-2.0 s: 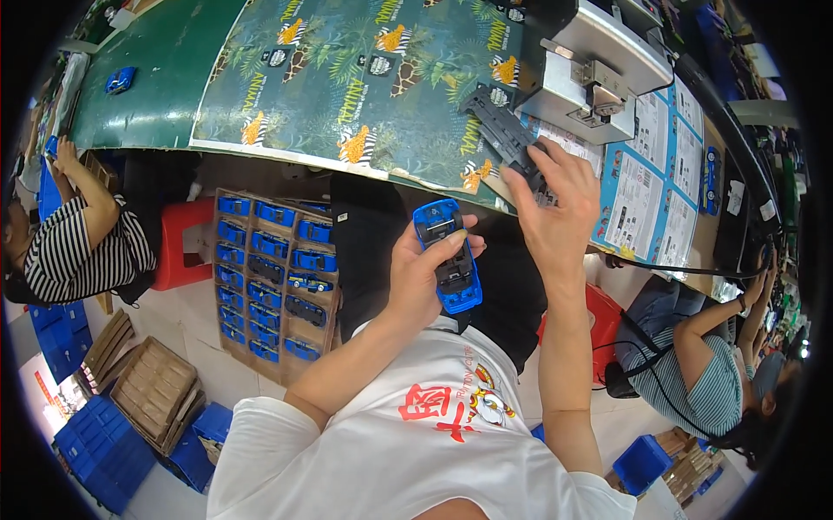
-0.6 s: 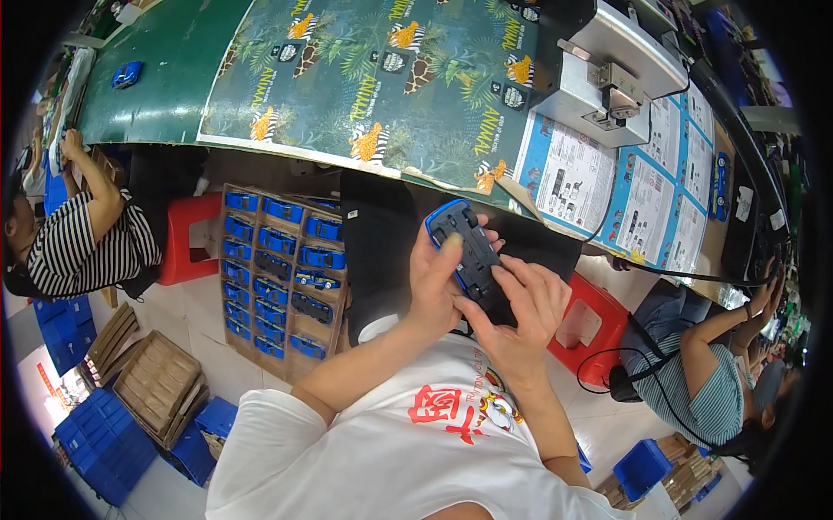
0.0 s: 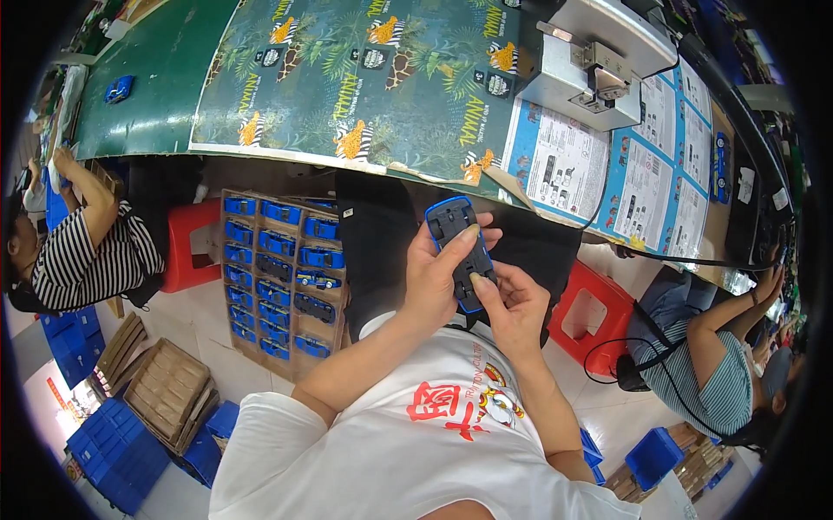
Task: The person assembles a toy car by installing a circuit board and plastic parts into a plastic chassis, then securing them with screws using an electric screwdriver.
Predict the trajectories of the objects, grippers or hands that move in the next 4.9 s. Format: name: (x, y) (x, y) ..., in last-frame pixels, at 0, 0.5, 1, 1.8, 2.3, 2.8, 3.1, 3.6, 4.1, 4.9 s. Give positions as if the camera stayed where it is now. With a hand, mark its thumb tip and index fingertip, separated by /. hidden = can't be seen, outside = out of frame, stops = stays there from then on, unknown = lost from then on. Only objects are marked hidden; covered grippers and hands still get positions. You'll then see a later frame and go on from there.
blue toy car body: (459, 252) (465, 252) (489, 266) (491, 277) (501, 303) (494, 285) (491, 294) (477, 285) (485, 292) (494, 302)
black plastic chassis plate: (463, 253) (468, 254) (487, 277) (488, 294) (500, 317) (491, 299) (487, 307) (477, 287) (484, 298) (491, 314)
left hand: (470, 232)/(469, 213) (476, 234)/(475, 211) (503, 285)/(503, 251) (506, 295)/(507, 266) (509, 328)/(510, 299) (508, 300)/(509, 273) (506, 304)/(508, 279) (491, 279)/(495, 265) (498, 297)/(503, 273) (507, 321)/(512, 296)
right hand: (475, 284)/(480, 265) (470, 291)/(479, 261) (484, 268)/(494, 229) (491, 278)/(493, 250) (489, 308)/(496, 277) (496, 271)/(492, 253) (494, 273)/(493, 259) (498, 279)/(507, 257) (505, 272)/(510, 257) (499, 291)/(500, 277)

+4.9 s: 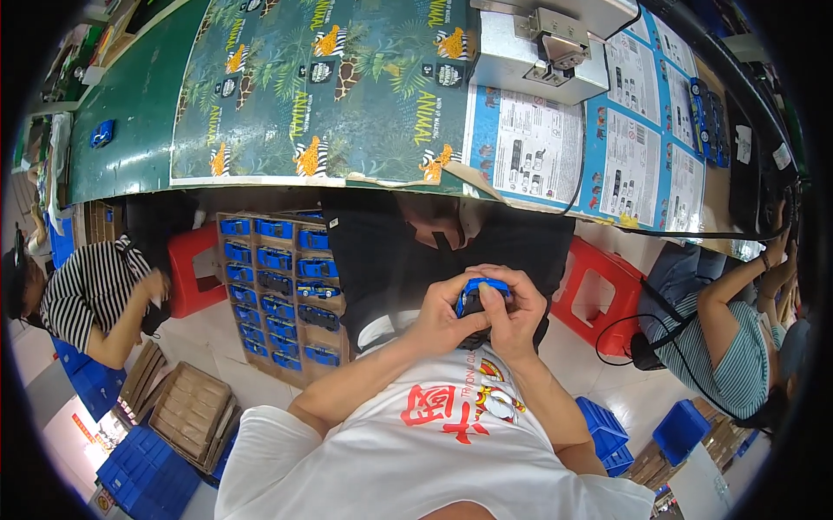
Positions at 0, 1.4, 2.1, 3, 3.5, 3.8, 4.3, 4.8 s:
blue toy car body: (480, 299) (431, 169) (435, 152) (435, 152) (431, 151) (427, 157) (430, 167) (416, 139)
black plastic chassis plate: (478, 312) (431, 170) (436, 159) (449, 159) (454, 159) (454, 167) (457, 167) (434, 137)
black electric screwdriver: hidden (762, 106) (723, 54) (738, 131) (687, 109) (651, 116) (657, 135) (768, 168)
left hand: (496, 317)/(499, 291) (448, 141)/(444, 110) (455, 129)/(448, 109) (475, 131)/(466, 108) (486, 138)/(482, 119) (485, 144)/(481, 121) (493, 148)/(489, 126) (449, 109)/(443, 90)

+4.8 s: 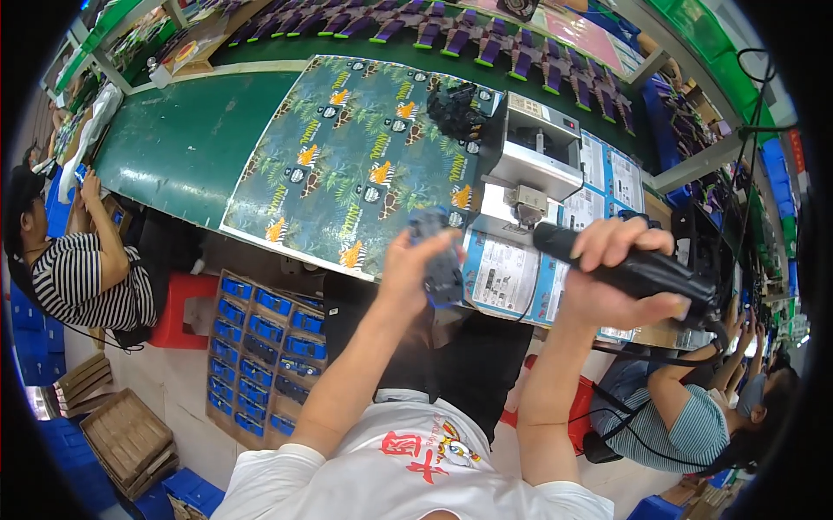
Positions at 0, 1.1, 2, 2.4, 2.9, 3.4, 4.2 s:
blue toy car body: (437, 260) (425, 248) (442, 245) (521, 274) (330, 225) (112, 122) (112, 122)
black electric screwdriver: (625, 264) (562, 276) (542, 278) (560, 286) (582, 289) (582, 277) (632, 384)
left hand: (453, 243)/(450, 229) (449, 251)/(432, 201) (444, 252)/(440, 217) (431, 216)/(449, 222) (400, 247)/(417, 185) (256, 176)/(219, 149) (620, 242)/(603, 212)
right hand: (674, 317)/(635, 239) (607, 285)/(553, 252) (554, 304)/(516, 267) (560, 325)/(514, 271) (595, 280)/(585, 259) (586, 265)/(584, 247) (599, 379)/(621, 362)

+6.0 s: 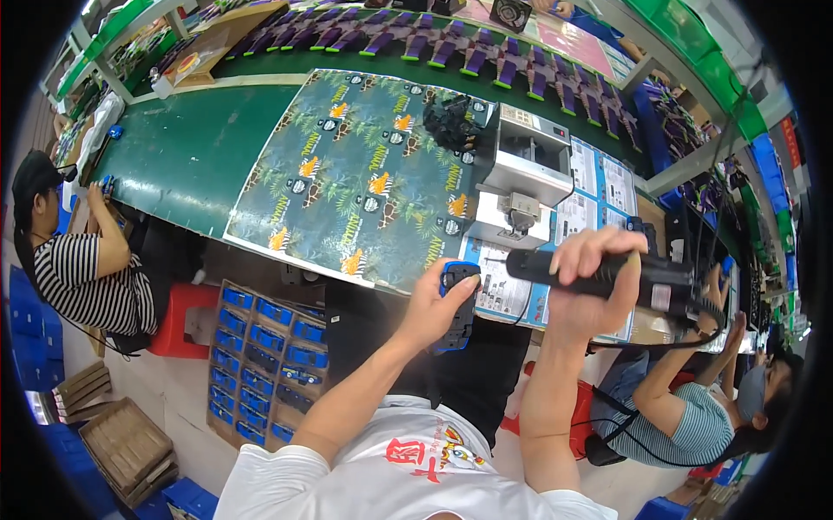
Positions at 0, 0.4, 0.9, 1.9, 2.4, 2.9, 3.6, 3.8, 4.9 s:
black electric screwdriver: (601, 277) (571, 290) (556, 286) (598, 222) (577, 278) (539, 282) (546, 279) (547, 275) (630, 335)
blue toy car with black underside: (456, 307) (457, 307) (450, 292) (435, 261) (433, 258) (435, 261) (434, 260) (436, 260) (209, 146)
right hand: (631, 250)/(609, 235) (578, 290)/(573, 266) (535, 284)/(538, 270) (576, 190)/(586, 192) (597, 260)/(572, 253) (509, 278)/(509, 268) (488, 286)/(499, 279) (494, 285)/(499, 272) (627, 329)/(623, 317)

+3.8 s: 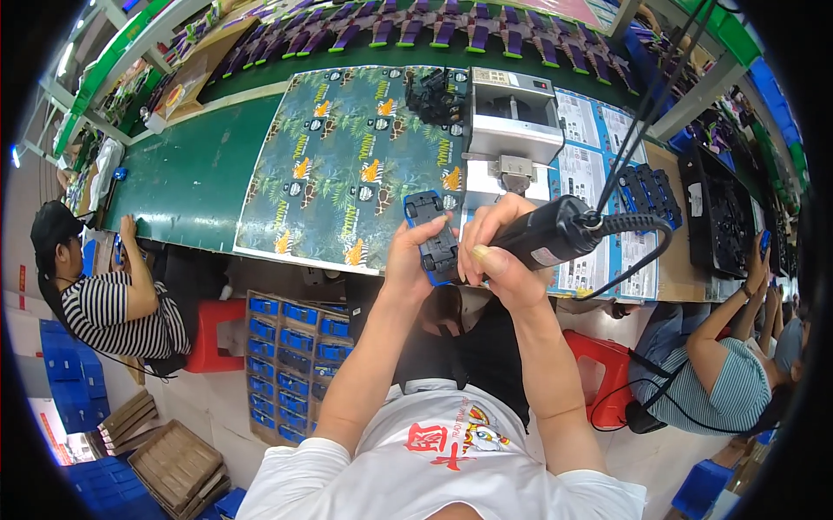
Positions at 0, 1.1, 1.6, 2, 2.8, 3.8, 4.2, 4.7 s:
black electric screwdriver: (536, 237) (649, 293) (679, 335) (692, 317) (570, 146) (526, 226) (543, 224) (585, 166)
blue toy car with black underside: (433, 238) (201, 170) stops
blue toy car with black underside: hidden hidden (628, 197) (546, 264) (439, 254) (449, 264) (449, 263) (428, 226)
left hand: (439, 219)/(439, 210) (508, 289)/(520, 269) (635, 196)/(607, 169) (569, 255)/(559, 231) (451, 238)/(450, 227) (468, 249)/(467, 236) (463, 242)/(462, 229) (442, 232)/(429, 200)
right hand: (478, 255)/(486, 240) (644, 287)/(640, 273) (665, 343)/(663, 314) (710, 327)/(699, 297) (529, 124)/(545, 128) (500, 209)/(510, 209) (535, 206)/(532, 196) (546, 135)/(562, 139)

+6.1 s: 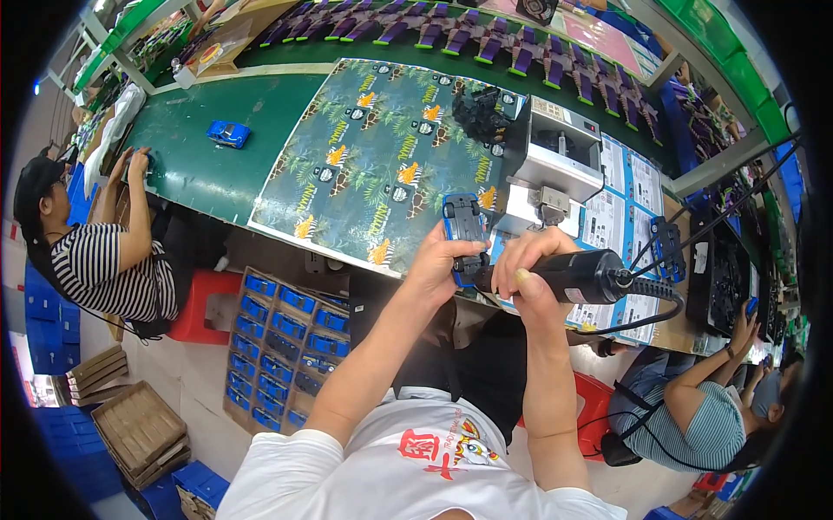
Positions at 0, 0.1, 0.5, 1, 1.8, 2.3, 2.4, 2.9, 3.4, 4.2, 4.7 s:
black electric screwdriver: (557, 278) (558, 278) (571, 291) (613, 295) (616, 295) (613, 299) (616, 294) (614, 294) (606, 294) (641, 363) (660, 387)
blue toy car with black underside: (466, 240) (466, 240) (463, 236) (290, 176) (330, 160) (370, 176) (334, 164) (318, 170) (308, 417) hidden hidden
left hand: (480, 247)/(476, 220) (481, 247)/(476, 220) (469, 211)/(474, 209) (305, 217)/(299, 158) (350, 193)/(316, 141) (365, 216)/(357, 150) (331, 198)/(307, 130) (325, 195)/(313, 158) (300, 406)/(295, 411) (509, 331)/(518, 317) (660, 241)/(640, 219)
right hand: (513, 277)/(526, 269) (516, 275)/(527, 267) (549, 298)/(555, 273) (634, 286)/(622, 275) (627, 276)/(621, 272) (625, 280)/(621, 274) (627, 276)/(624, 272) (633, 273)/(625, 266) (640, 267)/(629, 259) (638, 364)/(639, 345) (631, 380)/(640, 366)

